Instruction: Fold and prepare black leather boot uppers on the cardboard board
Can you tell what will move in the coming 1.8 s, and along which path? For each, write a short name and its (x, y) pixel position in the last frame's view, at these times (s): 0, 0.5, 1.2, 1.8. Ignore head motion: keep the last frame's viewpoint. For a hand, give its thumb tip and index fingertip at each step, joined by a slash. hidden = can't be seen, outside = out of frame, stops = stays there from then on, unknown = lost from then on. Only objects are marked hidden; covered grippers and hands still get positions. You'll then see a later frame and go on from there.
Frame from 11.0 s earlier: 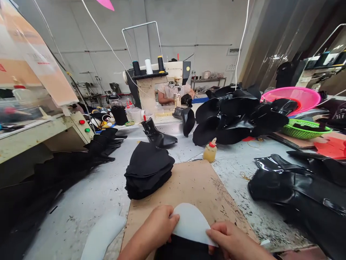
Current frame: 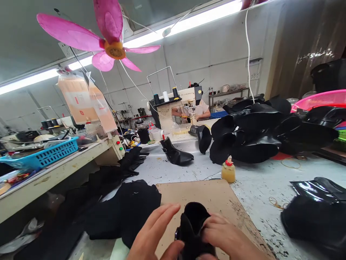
black leather boot upper: (194, 231) (198, 219) (199, 219) (202, 215)
left hand: (173, 239)/(175, 208) (188, 218)/(190, 226) (190, 218)/(205, 235) (204, 241)/(193, 230)
right hand: (198, 258)/(192, 254) (201, 241)/(205, 244) (206, 232)/(213, 240) (207, 239)/(198, 191)

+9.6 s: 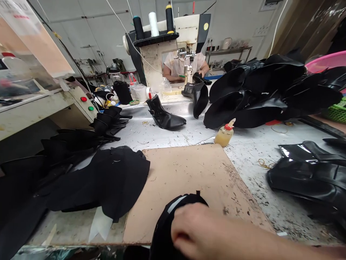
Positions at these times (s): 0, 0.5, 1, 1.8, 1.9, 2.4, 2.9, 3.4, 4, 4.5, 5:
black leather boot upper: (176, 227) (183, 234) (178, 242) (180, 239) (181, 240) (174, 244) (166, 246) (177, 249) (173, 247) (170, 244) (171, 256)
right hand: (186, 234)/(183, 243) (186, 219)/(181, 206) (194, 217)/(187, 228) (182, 212)/(176, 217) (181, 212)/(176, 217) (177, 212)/(175, 215) (176, 211)/(175, 215) (178, 215)/(180, 219) (177, 207)/(177, 213) (171, 201)/(176, 200) (158, 228)/(161, 220)

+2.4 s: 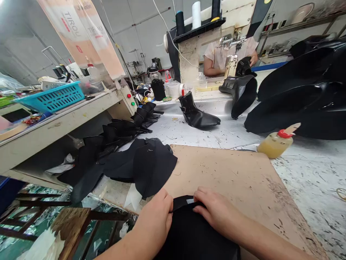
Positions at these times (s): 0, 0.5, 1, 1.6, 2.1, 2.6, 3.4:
black leather boot upper: (192, 233) (184, 231) (194, 239) (191, 235) (188, 231) (187, 241) (180, 243)
left hand: (163, 212)/(170, 215) (171, 201)/(173, 205) (183, 235)/(186, 206) (175, 209)/(172, 213) (171, 202)/(179, 196) (163, 227)/(166, 206) (169, 204)/(157, 214)
right hand: (198, 207)/(195, 208) (197, 205)/(196, 208) (199, 209)/(201, 213) (199, 202)/(198, 207) (193, 194)/(198, 195) (178, 213)/(182, 208) (177, 202)/(182, 211)

